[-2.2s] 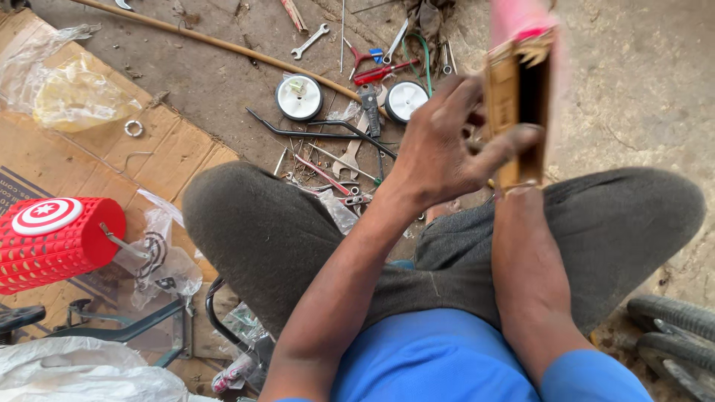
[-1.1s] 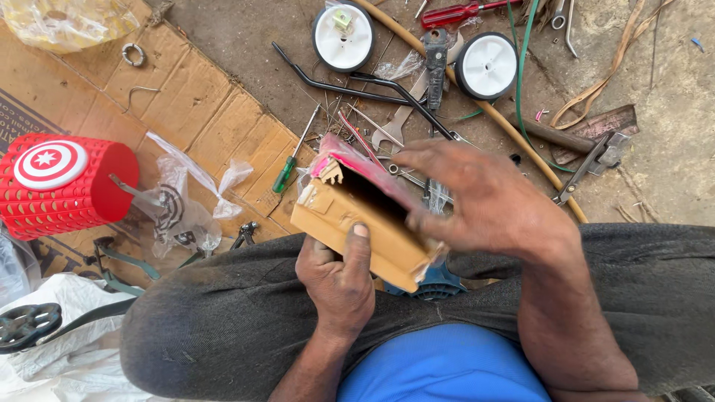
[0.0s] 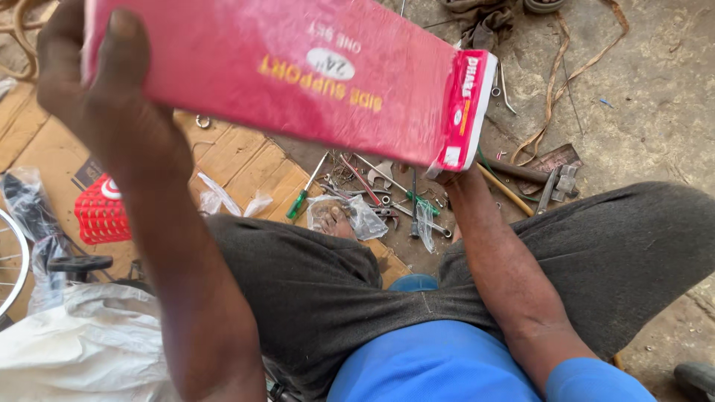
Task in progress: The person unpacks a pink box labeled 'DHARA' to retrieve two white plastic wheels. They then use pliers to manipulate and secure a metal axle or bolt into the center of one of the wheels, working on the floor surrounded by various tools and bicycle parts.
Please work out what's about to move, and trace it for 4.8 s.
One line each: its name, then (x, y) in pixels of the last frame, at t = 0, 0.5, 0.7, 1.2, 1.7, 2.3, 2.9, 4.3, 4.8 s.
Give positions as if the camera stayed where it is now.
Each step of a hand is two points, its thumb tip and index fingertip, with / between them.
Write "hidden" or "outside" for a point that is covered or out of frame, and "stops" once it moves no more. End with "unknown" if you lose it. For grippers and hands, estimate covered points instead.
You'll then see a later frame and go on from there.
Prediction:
pink DHARA cardboard box: (290, 78) (309, 75) (223, 60) (201, 119) (267, 163) stops
white plastic wheel with black tire: (346, 94) (346, 94) (346, 94) (346, 94) (346, 94) (344, 100) (390, 131) (342, 162) (342, 162)
small clear plastic hardware bag: (343, 83) (343, 83) (343, 83) (343, 83) (343, 83) (343, 83) (396, 109) (422, 101) (428, 121)
small black cap: hidden hidden hidden (548, 46) (548, 46) (554, 65) hidden hidden hidden
left hand: (117, 21)/outside (245, 16)/outside (149, 16)/outside (195, 125)/(191, 123) (310, 101)/(310, 84) (340, 107)/(325, 71) (387, 107)/(378, 94) (418, 112)/(417, 96) (428, 126)/(428, 109)
right hand: (430, 121)/(412, 101) (427, 154)/(424, 154) (414, 204)/(415, 203) (399, 176)/(402, 171) (511, 94)/(513, 91) (549, 63)/(545, 61) (417, 118)/(420, 93) (432, 115)/(430, 107) (440, 100)/(444, 127)

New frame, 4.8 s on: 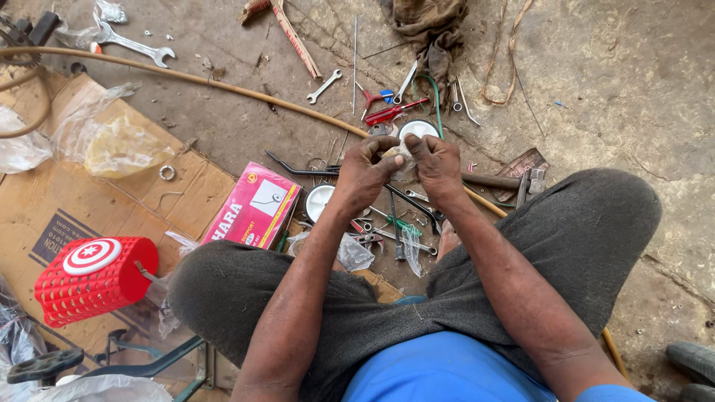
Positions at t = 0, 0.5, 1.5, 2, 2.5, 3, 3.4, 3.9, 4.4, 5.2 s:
small clear plastic hardware bag: (400, 155) (392, 145) (391, 142) (392, 144) (391, 145) (394, 161) (392, 161) (386, 158) (381, 154) (368, 147)
left hand: (401, 159)/(398, 143) (388, 155)/(387, 136) (385, 157)/(383, 132) (386, 146)/(383, 124) (386, 161)/(389, 123) (388, 156)/(397, 130) (390, 150)/(399, 132) (376, 146)/(369, 141) (372, 145)/(367, 147) (356, 148)/(356, 136)
right hand: (407, 134)/(415, 157) (398, 154)/(402, 141) (395, 162)/(396, 156) (413, 142)/(398, 139) (411, 131)/(390, 135) (399, 137)/(375, 144) (392, 137)/(376, 140) (397, 133)/(373, 136) (389, 138)/(375, 146) (407, 136)/(410, 132)

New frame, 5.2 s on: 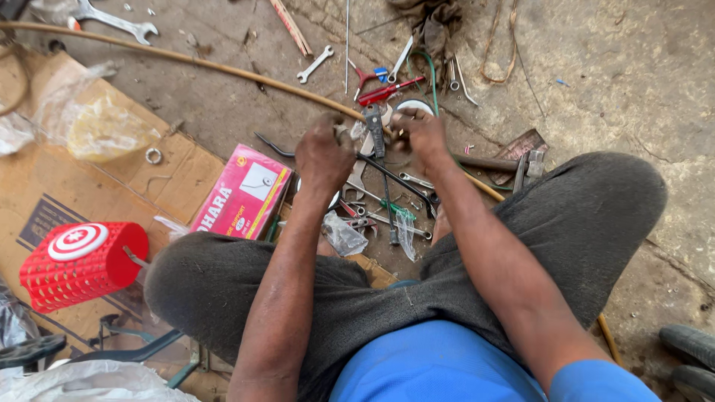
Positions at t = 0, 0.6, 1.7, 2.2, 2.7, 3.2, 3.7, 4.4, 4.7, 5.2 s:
small clear plastic hardware bag: (353, 133) hidden hidden hidden hidden (336, 134) stops
bent black metal support arm with axle: (392, 178) (392, 178) (376, 119) (334, 75) (365, 72) (385, 117) (379, 128) (384, 133) (363, 114) (373, 111)
left hand: (341, 134)/(341, 121) (358, 132)/(350, 108) (360, 140)/(348, 137) (335, 92)/(342, 97) (360, 96)/(357, 84) (376, 122)/(380, 124) (366, 126)/(375, 133) (376, 127)/(377, 143) (359, 114)/(361, 108) (366, 113)/(368, 110)
right hand: (396, 120)/(399, 117) (413, 153)/(409, 145) (387, 102)/(390, 95) (413, 159)/(413, 159) (408, 170)/(411, 168) (405, 108)/(404, 108) (390, 129)/(392, 124) (384, 144)/(380, 129) (448, 111)/(449, 101) (430, 130)/(430, 140)

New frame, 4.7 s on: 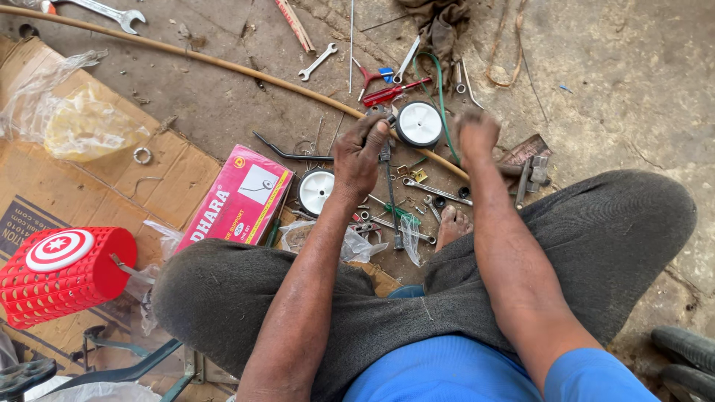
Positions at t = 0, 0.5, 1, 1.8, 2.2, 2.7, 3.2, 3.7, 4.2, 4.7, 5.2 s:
white plastic wheel with black tire: (419, 124) (425, 125) (435, 125) (392, 134) (371, 122) (375, 113) (367, 101) (348, 109) (357, 113) (358, 111) (358, 119)
bent black metal support arm with axle: (385, 122) (396, 118) (411, 134) (394, 125) (385, 121) (389, 118) (383, 105) (362, 108) (368, 111) (369, 112) (367, 119)
left hand: (386, 124)/(385, 116) (394, 123)/(393, 119) (403, 133)/(405, 132) (374, 121)/(382, 130) (357, 105)/(370, 102) (372, 119)/(374, 112) (374, 117)/(365, 98) (333, 88)/(348, 90) (343, 79)/(358, 104) (347, 79)/(359, 98) (344, 82)/(353, 107)
right hand: (462, 119)/(463, 109) (439, 136)/(437, 146) (419, 117)/(406, 93) (408, 124)/(401, 107) (428, 157)/(420, 152) (428, 168)/(426, 159) (424, 178)/(423, 170) (419, 178)/(422, 173) (418, 173)/(421, 166) (418, 155)/(421, 154) (385, 108)/(384, 103)

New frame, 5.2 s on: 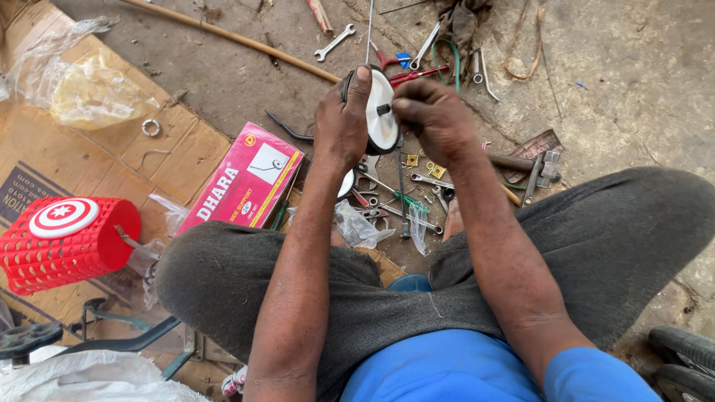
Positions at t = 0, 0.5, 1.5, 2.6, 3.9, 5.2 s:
white plastic wheel with black tire: (377, 109) (378, 114) (381, 116) (383, 117) (396, 122) (402, 113)
left hand: (362, 69)/(369, 96) (367, 73)/(373, 96) (368, 77)/(376, 107) (370, 72)/(377, 98) (391, 79)/(396, 100) (410, 83)/(403, 98)
right hand: (402, 99)/(401, 93) (391, 106)/(393, 100) (433, 156)/(430, 152) (453, 110)/(453, 108) (407, 118)/(406, 112) (405, 115)/(412, 114)

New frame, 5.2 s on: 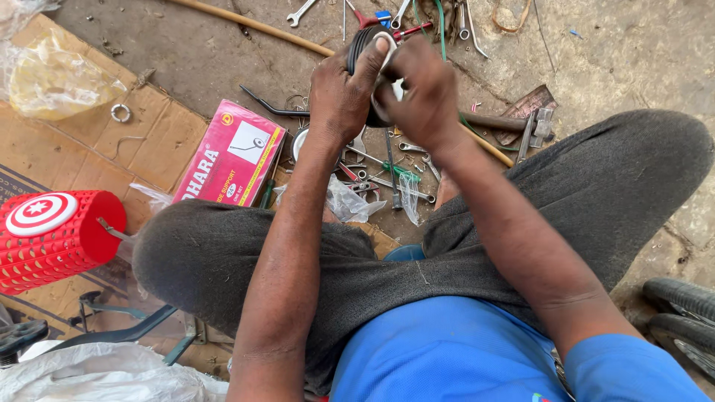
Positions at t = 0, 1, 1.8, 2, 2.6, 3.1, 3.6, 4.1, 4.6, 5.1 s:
white plastic wheel with black tire: (375, 76) (350, 80) (363, 75) (360, 75) (351, 81) (350, 73) (353, 80) (362, 83) (367, 85) (366, 77)
bent black metal support arm with axle: hidden (358, 83) (372, 79) (369, 78) (357, 82) (355, 73) (360, 80) (370, 86) (373, 87) (374, 79)
metal pliers: hidden hidden hidden hidden hidden (340, 210) (402, 111) (402, 127) (408, 125) (383, 130)
left hand: (379, 41)/(377, 61) (355, 68)/(347, 63) (362, 80)/(346, 56) (360, 76)/(344, 53) (335, 44)/(342, 67) (326, 37)/(330, 50) (334, 41)/(340, 57) (352, 41)/(354, 52) (359, 44)/(355, 68) (357, 42)/(354, 52)
right hand: (380, 79)/(387, 77) (393, 76)/(394, 73) (339, 173)/(329, 163) (340, 175)/(338, 174) (347, 183)/(341, 177) (365, 217)/(350, 205) (423, 154)/(407, 111) (423, 152)/(400, 142) (439, 147)/(410, 137) (379, 165)/(373, 167)

